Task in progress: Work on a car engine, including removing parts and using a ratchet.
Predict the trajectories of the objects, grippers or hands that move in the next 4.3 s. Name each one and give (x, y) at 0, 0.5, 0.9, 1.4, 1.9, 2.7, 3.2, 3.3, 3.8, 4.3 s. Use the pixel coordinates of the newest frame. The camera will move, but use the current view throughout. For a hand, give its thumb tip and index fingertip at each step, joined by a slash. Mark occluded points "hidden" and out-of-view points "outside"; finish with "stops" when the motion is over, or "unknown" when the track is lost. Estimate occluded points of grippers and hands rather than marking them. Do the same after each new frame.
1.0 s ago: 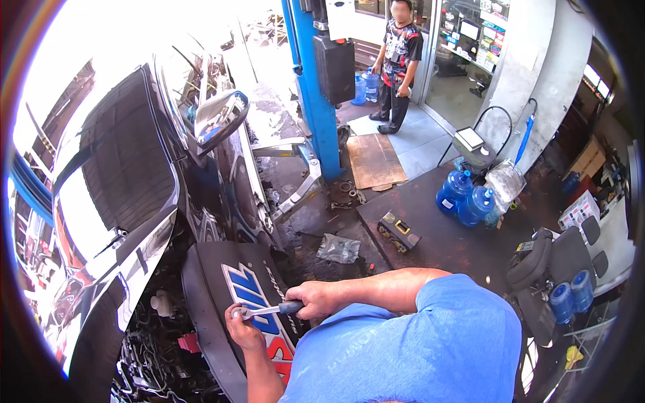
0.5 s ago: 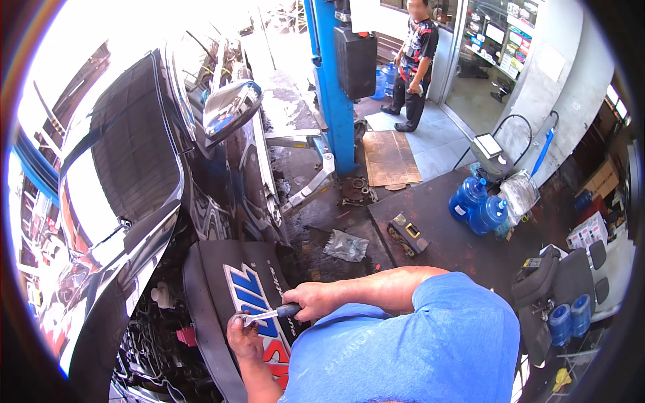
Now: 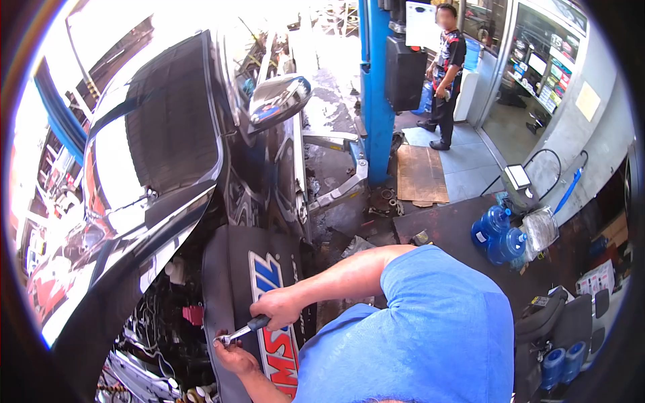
chrome ratchet with dark handle: (243, 331) (218, 369) (214, 384) (205, 372) (193, 347) (193, 345) (184, 343) (175, 339) (191, 346) (193, 345)
left hand: (214, 340)/(219, 330) (200, 383)/(202, 375) (200, 392)/(198, 385) (198, 383)/(193, 375) (188, 355)/(186, 349) (188, 348)/(188, 343) stops
right hand: (275, 327)/(265, 320) (230, 368)/(224, 358) (226, 388)/(222, 382) (218, 371)/(209, 365) (198, 349)/(194, 345) (193, 350)/(193, 346) (172, 349)/(177, 350) (165, 346)/(172, 349) (183, 355)/(186, 353) (198, 352)/(195, 350)

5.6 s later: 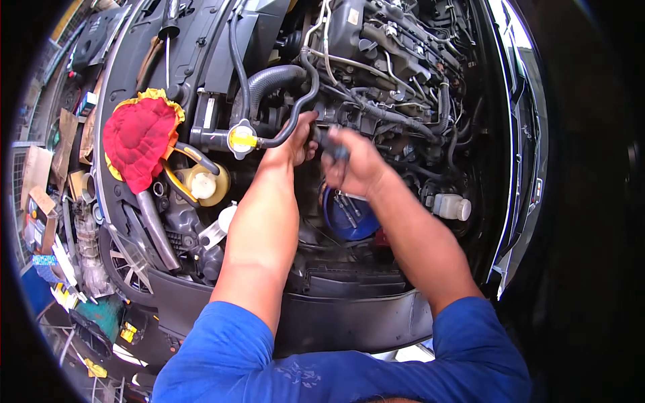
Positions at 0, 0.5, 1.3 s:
chrome ratchet with dark handle: (329, 143) (312, 154) (324, 139)
right hand: (316, 155)/(311, 159) (305, 186)/(308, 181) (340, 104)/(315, 143)

